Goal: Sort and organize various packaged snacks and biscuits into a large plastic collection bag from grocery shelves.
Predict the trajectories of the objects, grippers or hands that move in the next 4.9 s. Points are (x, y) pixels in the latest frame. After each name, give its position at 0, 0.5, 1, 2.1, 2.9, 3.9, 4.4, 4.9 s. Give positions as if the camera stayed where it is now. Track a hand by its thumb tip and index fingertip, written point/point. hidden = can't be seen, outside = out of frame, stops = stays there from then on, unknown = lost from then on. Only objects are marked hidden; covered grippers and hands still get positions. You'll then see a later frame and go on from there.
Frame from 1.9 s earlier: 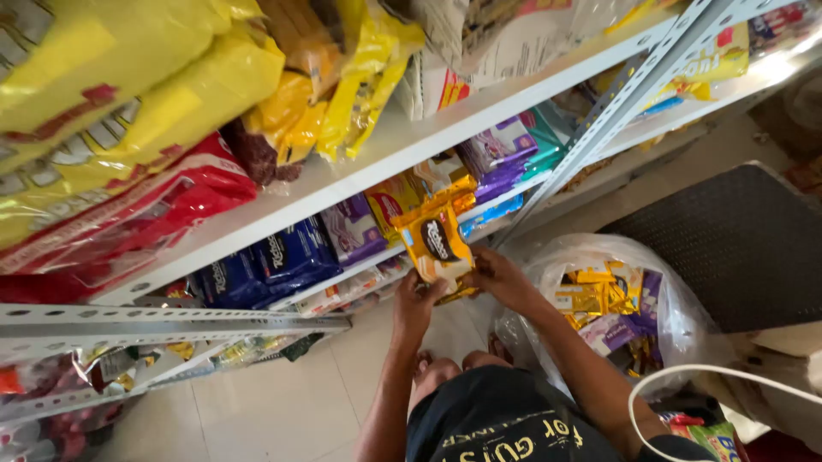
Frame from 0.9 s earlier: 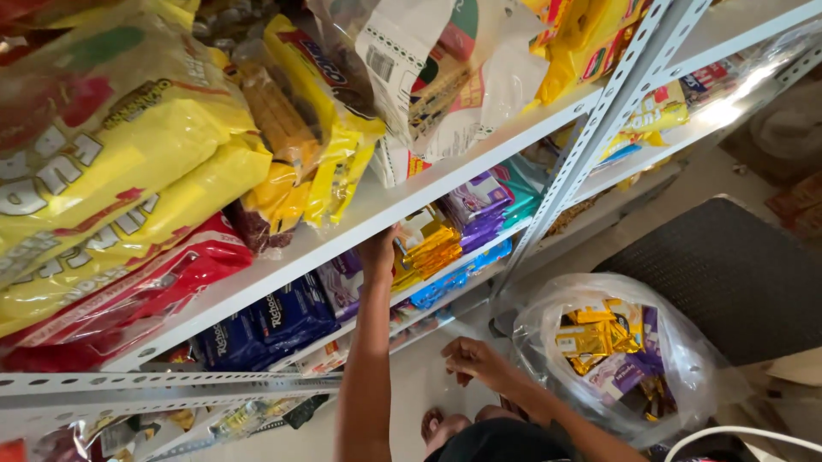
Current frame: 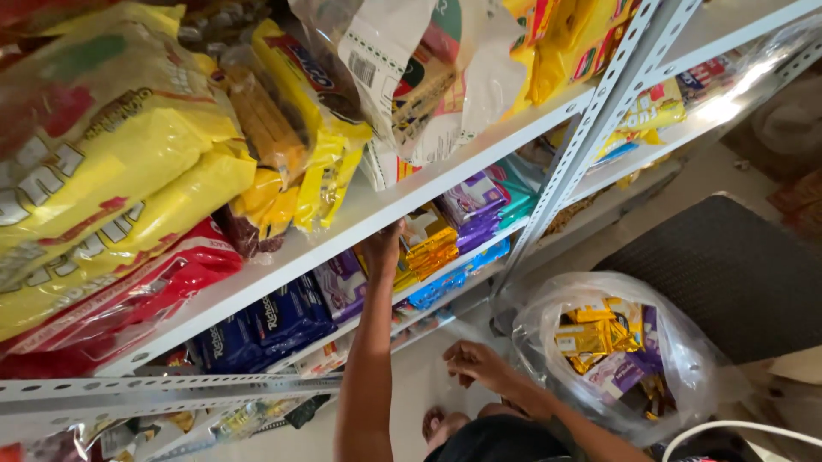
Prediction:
gold Richoco wafer pack: (423, 236) (427, 237) (437, 208) (437, 208) (437, 208) hidden hidden hidden
large clear plastic bag: (616, 353) (616, 353) (616, 353) (616, 353) (657, 306) (726, 287) (662, 301) (685, 297)
left hand: (402, 218)/(387, 209) (404, 220)/(390, 212) (407, 244)/(385, 228) (475, 362)/(477, 354) (482, 361)/(484, 355) (484, 361)/(485, 357) (488, 366)/(487, 363) (529, 354)/(531, 339)
right hand: (451, 365)/(446, 360) (454, 368)/(449, 365) (467, 367)/(467, 362) (565, 381)/(575, 378) (558, 377)/(566, 377) (598, 339)/(602, 340) (483, 343)/(502, 320) (499, 351)/(504, 344)

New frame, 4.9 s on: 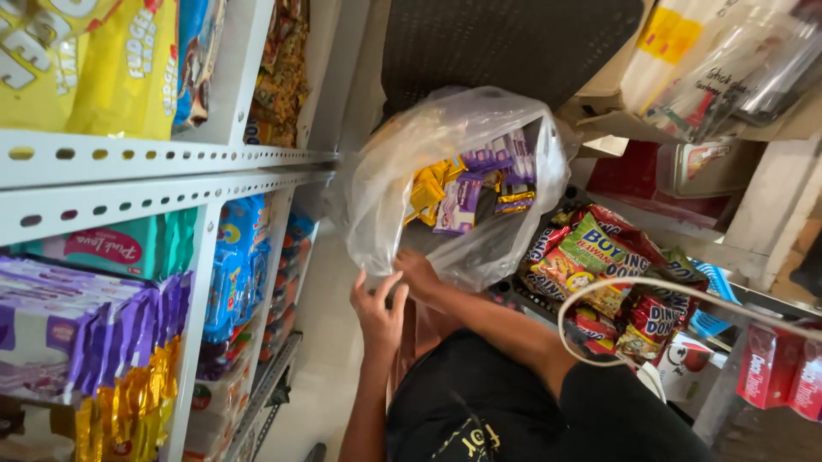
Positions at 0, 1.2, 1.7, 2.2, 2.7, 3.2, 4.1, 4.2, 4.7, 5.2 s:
large clear plastic bag: (452, 190) (474, 165) (471, 167) (463, 170) (470, 166) (469, 165) (465, 165) (461, 166) stops
bunch of purple wafer packs: (495, 154) (485, 164) (459, 162) (421, 181) (438, 173) (431, 172) (438, 182) stops
left hand: (404, 288)/(394, 273) (395, 220)/(384, 173) (393, 222)/(385, 174) (392, 221)/(385, 181) (387, 226)/(378, 183) (390, 229)/(392, 190) (395, 228)/(387, 195) (397, 229)/(390, 199) (399, 232)/(391, 206) (399, 239)/(393, 213)
right hand: (394, 275)/(392, 264) (494, 173)/(512, 153) (461, 183)/(488, 159) (421, 234)/(430, 207) (482, 185)/(494, 172) (452, 214)/(457, 184) (454, 213)/(478, 187) (452, 213)/(473, 195) (468, 204)/(495, 186) (456, 196)/(492, 164)

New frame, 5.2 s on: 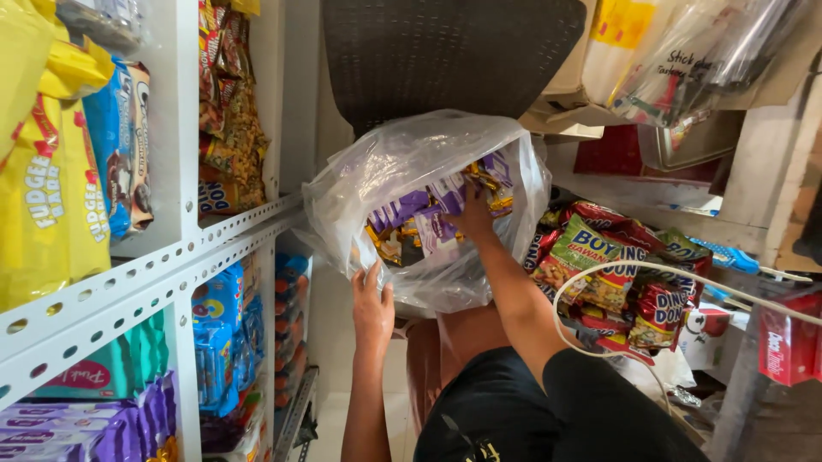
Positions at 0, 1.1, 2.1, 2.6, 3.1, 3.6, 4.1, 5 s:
large clear plastic bag: (426, 209) (440, 353) stops
purple Gogumalava wafer pack: (450, 193) outside outside outside outside outside outside outside
left hand: (389, 286)/(376, 261) (333, 374)/(325, 353) outside outside outside outside outside outside
right hand: (441, 217)/(470, 177) (404, 323)/(403, 307) (311, 409)/(318, 388) outside outside outside outside outside

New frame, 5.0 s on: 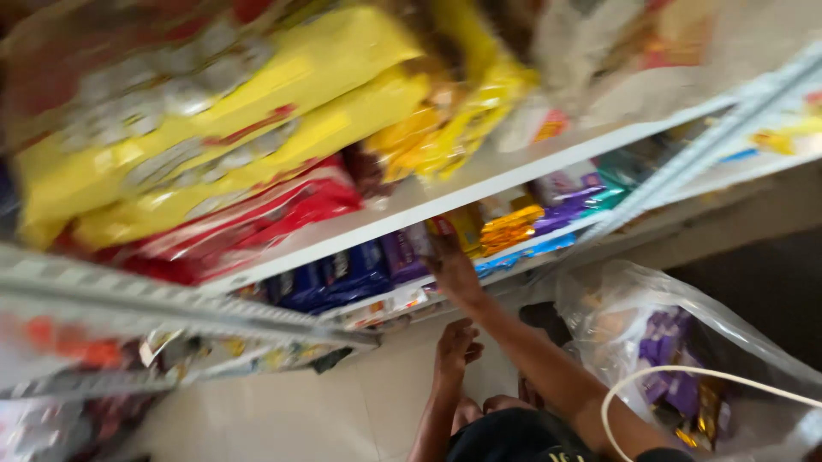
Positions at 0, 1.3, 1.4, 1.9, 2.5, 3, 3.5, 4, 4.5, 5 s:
purple Gogumalava wafer pack: (408, 252) (396, 241) stops
purple Gogumalava wafer pack: hidden hidden hidden hidden hidden hidden hidden (648, 366) (648, 366) (634, 358)
left hand: (467, 330)/(469, 321) (488, 338)/(492, 333) (489, 338)/(492, 333) (489, 336)/(492, 331) (485, 333)/(487, 327) (493, 326)/(495, 321) (484, 329)/(487, 325) (518, 353)/(521, 350) (540, 351)/(541, 347) (535, 355)/(533, 351)
right hand: (423, 258)/(429, 233) (565, 146)/(562, 140) (563, 148)/(561, 139) (527, 180)/(563, 138) (520, 185)/(556, 143) (515, 179)/(553, 131) (556, 169)/(578, 133) (690, 349)/(686, 352) (576, 373)/(575, 363) (596, 371)/(615, 374)

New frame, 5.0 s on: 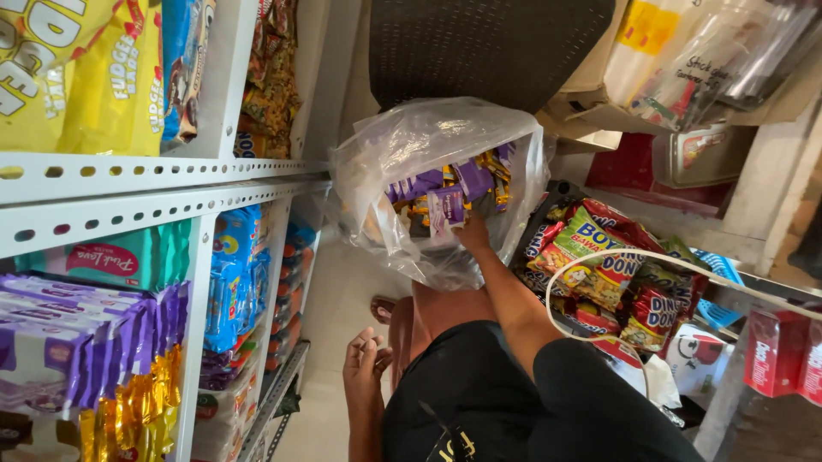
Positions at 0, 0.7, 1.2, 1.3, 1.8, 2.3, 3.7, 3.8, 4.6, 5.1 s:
purple Gogumalava wafer pack: (446, 210) (441, 223) (397, 234) (356, 276) outside outside outside outside outside outside
purple Gogumalava wafer pack: (39, 353) (39, 353) (39, 353) (39, 353) (39, 353) (39, 353) (39, 353) (39, 353) (39, 353) outside
left hand: (368, 343)/(369, 332) (373, 342)/(374, 331) (369, 344)/(368, 331) (349, 354)/(347, 338) (241, 455)/(228, 432) outside outside outside outside outside/(287, 460)
right hand: (451, 228)/(463, 210) (449, 229)/(453, 216) (424, 224)/(428, 216) (393, 250)/(392, 248) (307, 385)/(296, 371) (240, 416)/(256, 400) outside/(139, 460) outside/(140, 457) outside (1, 420)/outside

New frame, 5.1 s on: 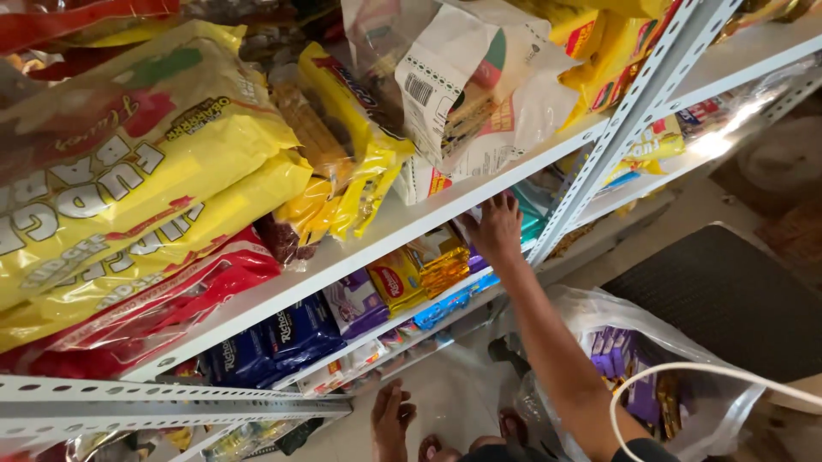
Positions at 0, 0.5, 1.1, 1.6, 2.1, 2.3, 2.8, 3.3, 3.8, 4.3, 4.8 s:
large clear plastic bag: (642, 372) (642, 372) (642, 372) (642, 372) (642, 372) (642, 372) (642, 372) (642, 372) (642, 372) (554, 375) (562, 371)
purple Gogumalava wafer pack: (478, 223) (475, 239) (357, 298) (363, 299) (359, 315) (359, 315) (359, 315) (359, 315) (359, 315) hidden hidden
left hand: (395, 390)/(399, 382) (388, 396)/(393, 388) (379, 351)/(371, 337) (374, 348)/(358, 333) (385, 352)/(377, 338) (410, 359)/(408, 348) unknown
right hand: (459, 215)/(475, 192) (452, 231)/(484, 203) (349, 297)/(371, 253) (372, 292)/(376, 269) (375, 294)/(378, 271) (403, 294)/(400, 275) (406, 344)/(404, 339) (500, 282)/(499, 278) (604, 314)/(605, 313) (527, 415)/(533, 409) (561, 379)/(563, 374)

